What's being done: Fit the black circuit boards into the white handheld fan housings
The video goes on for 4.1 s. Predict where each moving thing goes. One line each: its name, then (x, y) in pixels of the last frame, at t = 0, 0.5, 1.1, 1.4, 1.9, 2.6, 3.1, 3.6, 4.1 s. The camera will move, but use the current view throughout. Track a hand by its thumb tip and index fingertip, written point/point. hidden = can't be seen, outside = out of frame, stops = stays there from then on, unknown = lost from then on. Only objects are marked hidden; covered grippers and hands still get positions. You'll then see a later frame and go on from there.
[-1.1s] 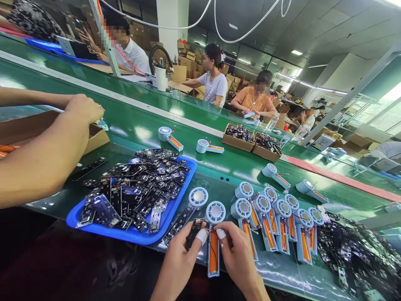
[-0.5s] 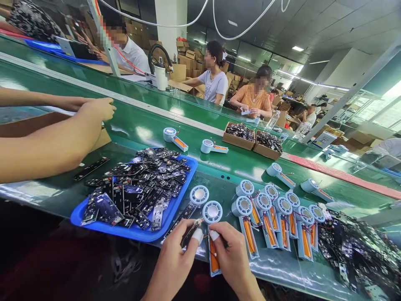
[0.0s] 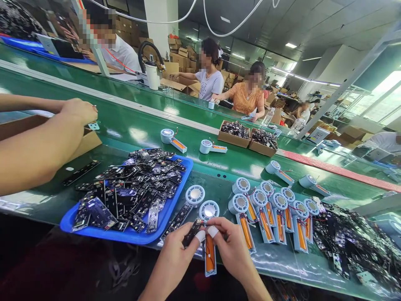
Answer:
black circuit board: (192, 232) (190, 232) (191, 230) (195, 232) (197, 237) (197, 239) (195, 236) (193, 235) (190, 238)
left hand: (203, 231)/(204, 235) (203, 232)/(202, 229) (203, 229)/(204, 235) (202, 231)/(201, 242) (191, 243)/(200, 235) (189, 244)/(203, 237) (188, 240)/(200, 246) (187, 240)/(194, 232) (189, 242)/(192, 232)
right hand: (209, 228)/(203, 227) (208, 233)/(199, 229) (210, 237)/(202, 237) (213, 235)/(204, 236) (211, 233)/(205, 238) (211, 230)/(201, 228) (210, 237)/(197, 228) (206, 235)/(200, 238) (209, 231)/(201, 232)

